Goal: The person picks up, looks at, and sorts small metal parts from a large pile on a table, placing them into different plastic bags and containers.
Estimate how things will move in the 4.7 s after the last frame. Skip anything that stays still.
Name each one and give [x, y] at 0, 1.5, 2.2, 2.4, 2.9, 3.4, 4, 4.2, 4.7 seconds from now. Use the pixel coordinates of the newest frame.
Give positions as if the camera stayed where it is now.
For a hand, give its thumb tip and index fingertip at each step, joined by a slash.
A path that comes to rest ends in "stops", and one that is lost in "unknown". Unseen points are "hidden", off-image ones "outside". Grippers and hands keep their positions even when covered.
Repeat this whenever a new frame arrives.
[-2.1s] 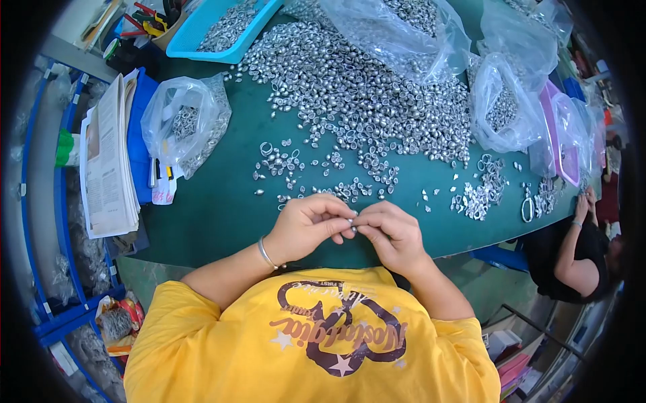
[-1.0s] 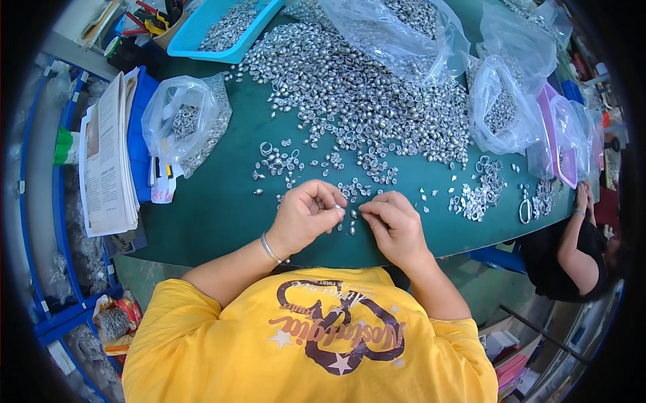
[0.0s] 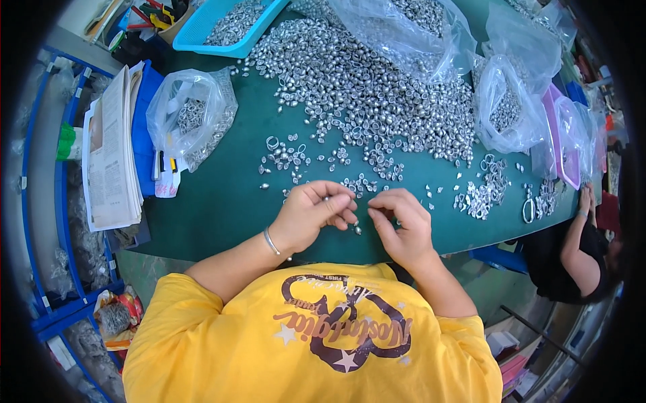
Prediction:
handful of small silver metal caps: [327, 199] [343, 200] [339, 189] [339, 198] [330, 215] [333, 215] stops
left hand: [345, 200]/[352, 196] [347, 202]/[350, 199] [333, 190]/[338, 184] [330, 191]/[339, 190] [346, 197]/[356, 202] [348, 198]/[357, 200] [349, 197]/[363, 206] stops
right hand: [374, 212]/[376, 204] [385, 207]/[382, 198] [387, 183]/[390, 176] [383, 192]/[397, 180] [397, 165]/[393, 157] [393, 171]/[397, 168] [387, 173]/[385, 167] [378, 164]/[377, 157] [382, 165]/[382, 158]

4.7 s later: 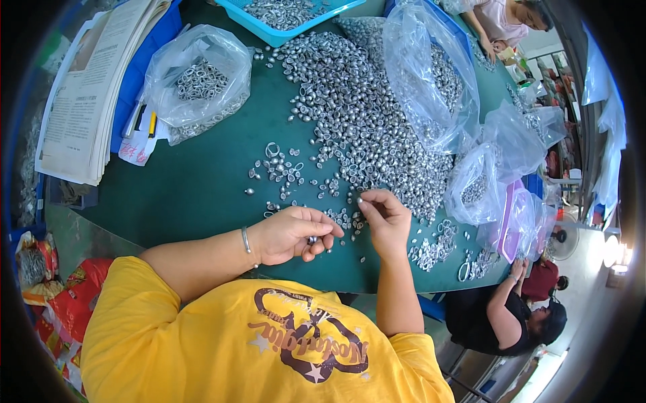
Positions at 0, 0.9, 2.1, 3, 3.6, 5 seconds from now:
handful of small silver metal caps: [312, 240] [314, 237] hidden [279, 182] [283, 185] hidden
small silver metal cap: hidden [366, 201] [356, 211] hidden hidden hidden
left hand: [330, 225]/[339, 235] [327, 219]/[338, 232] [296, 189]/[297, 184] [304, 189]/[301, 181] [296, 183]/[302, 183] [323, 193]/[324, 199]
right hand: [361, 203]/[364, 197] [374, 198]/[369, 196] [358, 215]/[357, 206] [313, 194]/[310, 182] [312, 195]/[313, 177] [341, 201]/[346, 197]

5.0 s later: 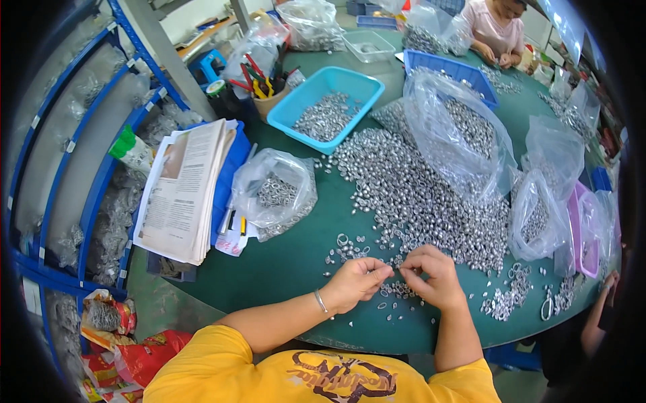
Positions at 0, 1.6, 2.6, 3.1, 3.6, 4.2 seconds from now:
left hand: [389, 268]/[392, 272] [351, 222]/[359, 206] [299, 221]/[301, 214] [333, 273]/[332, 262] [334, 283]/[344, 276] [338, 280]/[340, 275]
right hand: [405, 271]/[407, 266] [403, 252]/[405, 249] unknown

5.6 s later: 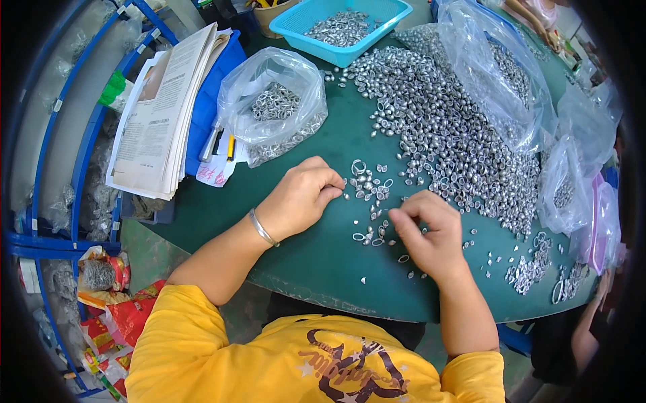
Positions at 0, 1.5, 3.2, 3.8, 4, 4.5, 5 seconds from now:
handful of small silver metal caps: hidden [312, 181] [348, 246] [349, 247] [352, 245] [347, 247] [341, 250]
small silver metal cap: hidden hidden hidden hidden hidden [373, 185] [402, 211]
left hand: [339, 192]/[339, 185] [321, 164]/[320, 170] [370, 220]/[371, 247] [369, 221]/[372, 246] [371, 221]/[374, 245] [368, 221]/[371, 245] [363, 224]/[371, 249]
right hand: [397, 213]/[401, 216] [367, 182]/[365, 177] [401, 193]/[394, 182] [378, 172]/[373, 161] [393, 174]/[389, 165] [387, 179]/[380, 169] [405, 207]/[398, 201]

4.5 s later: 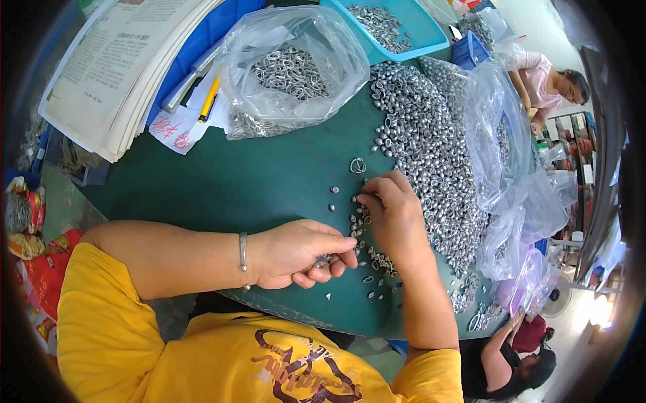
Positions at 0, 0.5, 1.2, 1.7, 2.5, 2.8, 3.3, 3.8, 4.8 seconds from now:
handful of small silver metal caps: [322, 261] [315, 263] [323, 297] [324, 295] [323, 304] [321, 307] [318, 317] [320, 315] hidden
small silver metal cap: [355, 198] [391, 241] hidden hidden hidden hidden hidden hidden hidden
left hand: [351, 239]/[349, 265] [344, 240]/[347, 268] [347, 275]/[345, 309] [349, 272]/[348, 306] [351, 288]/[347, 316] [352, 293]/[345, 319] [352, 307]/[338, 330] [354, 307]/[341, 328] unknown
right hand: [371, 197]/[369, 186] [395, 238]/[389, 229] [368, 223]/[370, 216] [398, 238]/[391, 232] [381, 206]/[380, 197] [381, 227]/[383, 220] [380, 264]/[384, 258] [394, 279]/[393, 272] [362, 254]/[365, 248]

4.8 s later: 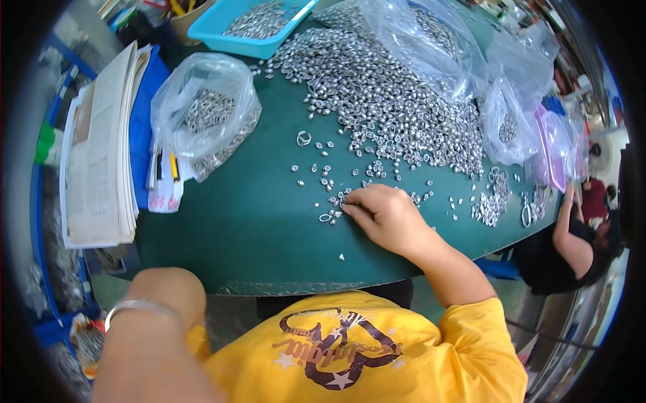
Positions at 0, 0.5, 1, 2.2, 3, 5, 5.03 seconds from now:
right hand: [351, 208]/[352, 202] [362, 205]/[361, 198] [383, 194]/[373, 196] [401, 147]/[398, 144] [391, 140]/[387, 136] [400, 150]/[400, 145] [400, 149]/[400, 145]

